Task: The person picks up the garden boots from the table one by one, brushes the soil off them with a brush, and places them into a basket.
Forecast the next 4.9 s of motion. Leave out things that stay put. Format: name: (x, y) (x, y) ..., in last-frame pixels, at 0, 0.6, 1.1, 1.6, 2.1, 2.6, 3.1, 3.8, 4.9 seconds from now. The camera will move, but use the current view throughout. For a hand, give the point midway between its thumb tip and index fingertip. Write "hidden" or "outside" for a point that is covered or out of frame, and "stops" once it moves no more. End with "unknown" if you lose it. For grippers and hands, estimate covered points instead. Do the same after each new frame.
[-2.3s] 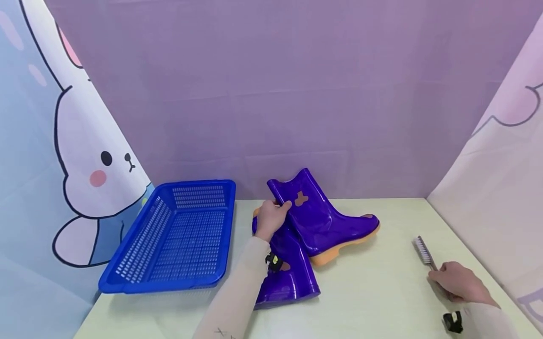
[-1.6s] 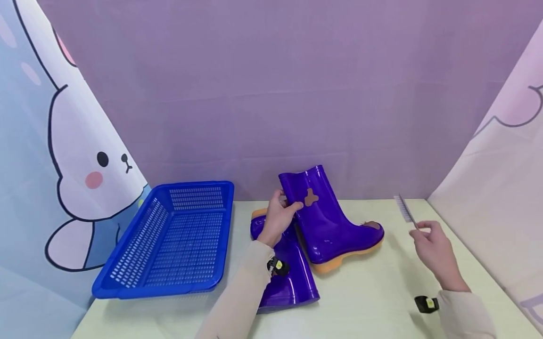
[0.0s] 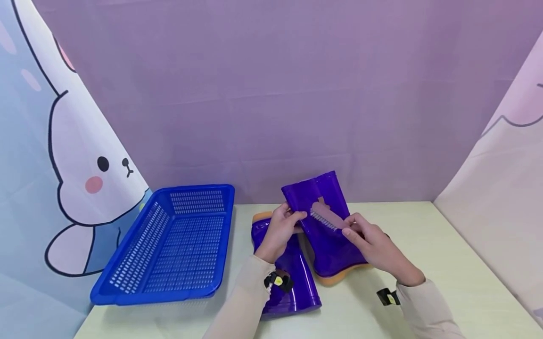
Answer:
pink cleaning brush: (331, 218) (329, 227) (343, 216) (336, 221) (334, 223) (343, 216) (351, 210) (338, 219) (336, 222)
right hand: (342, 231) (340, 240) (352, 231) (347, 235) (344, 236) (351, 230) (358, 223) (348, 234) (348, 235)

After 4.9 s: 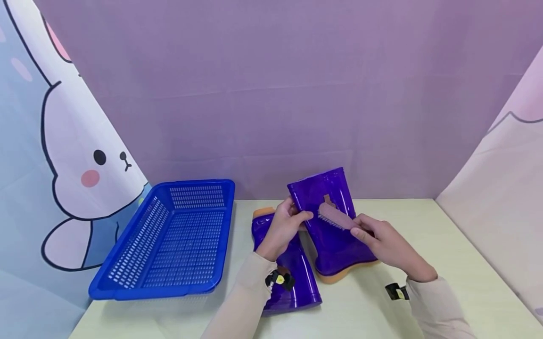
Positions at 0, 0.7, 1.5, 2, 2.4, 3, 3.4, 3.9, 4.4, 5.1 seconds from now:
pink cleaning brush: (339, 218) (357, 207) (346, 208) (361, 202) (346, 206) (352, 203) (364, 200) (371, 198) (358, 204) (377, 198)
right hand: (352, 232) (366, 221) (354, 224) (367, 216) (355, 220) (362, 217) (372, 213) (376, 211) (367, 217) (385, 210)

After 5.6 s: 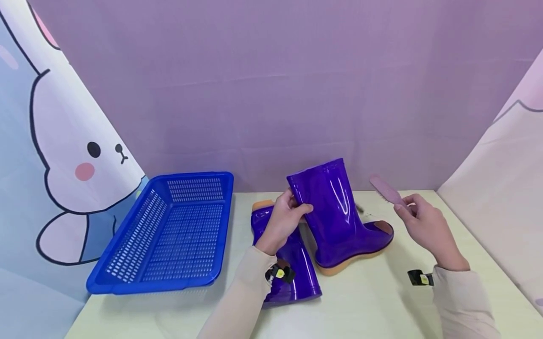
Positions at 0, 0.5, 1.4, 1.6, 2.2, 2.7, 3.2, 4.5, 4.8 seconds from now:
pink cleaning brush: (390, 194) (401, 203) (396, 231) (393, 235) (410, 228) (392, 236) (411, 225) (402, 229) (415, 221)
right hand: (397, 205) (408, 214) (405, 244) (403, 245) (416, 241) (402, 246) (417, 239) (413, 240) (423, 234)

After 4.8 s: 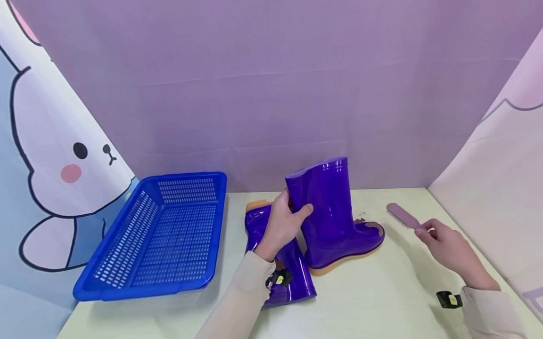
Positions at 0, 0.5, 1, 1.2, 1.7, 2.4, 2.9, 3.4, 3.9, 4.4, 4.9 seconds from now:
pink cleaning brush: (407, 218) (381, 231) (388, 227) (391, 226) (408, 218) (395, 236) (410, 219) (381, 230) (404, 223) (381, 228) (403, 221)
right hand: (415, 232) (393, 241) (399, 239) (402, 238) (414, 231) (405, 251) (415, 238) (393, 237) (410, 230) (392, 234) (410, 229)

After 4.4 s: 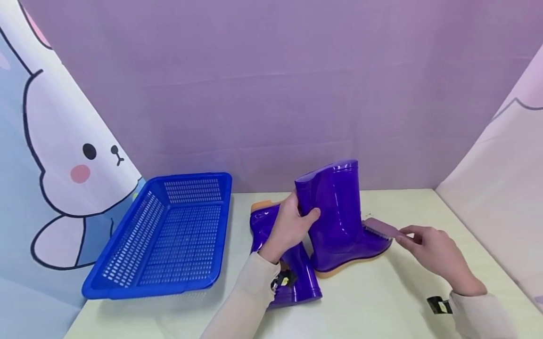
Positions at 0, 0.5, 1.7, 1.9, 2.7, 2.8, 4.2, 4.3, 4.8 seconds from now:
pink cleaning brush: (387, 230) (409, 223) (416, 231) (420, 224) (401, 229) (401, 230) (416, 221) (405, 229) (412, 236)
right hand: (398, 235) (416, 231) (430, 234) (428, 231) (411, 236) (412, 235) (428, 238) (422, 243) (429, 249)

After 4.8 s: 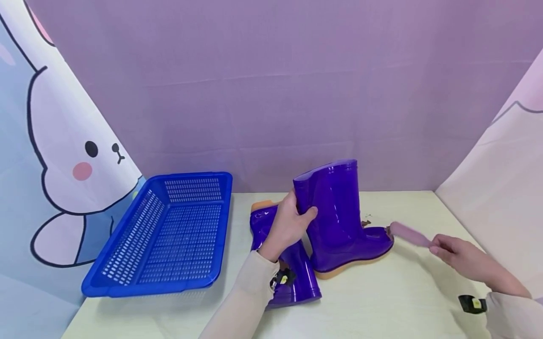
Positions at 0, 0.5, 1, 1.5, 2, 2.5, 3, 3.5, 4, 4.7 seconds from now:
purple rubber boot: (337, 222) (336, 223) (336, 223) (336, 223) (336, 222) (336, 223) (338, 223) (340, 223) (349, 225) (360, 216)
pink cleaning brush: (415, 237) (411, 244) (411, 235) (413, 229) (417, 223) (412, 224) (405, 231) (409, 227) (415, 222) (419, 217)
left hand: (312, 197) (312, 197) (312, 197) (312, 197) (312, 197) (312, 197) (316, 200) (323, 199) (326, 210) (344, 181)
right hand: (432, 251) (430, 258) (428, 250) (428, 245) (427, 241) (424, 240) (416, 245) (419, 239) (426, 237) (430, 233)

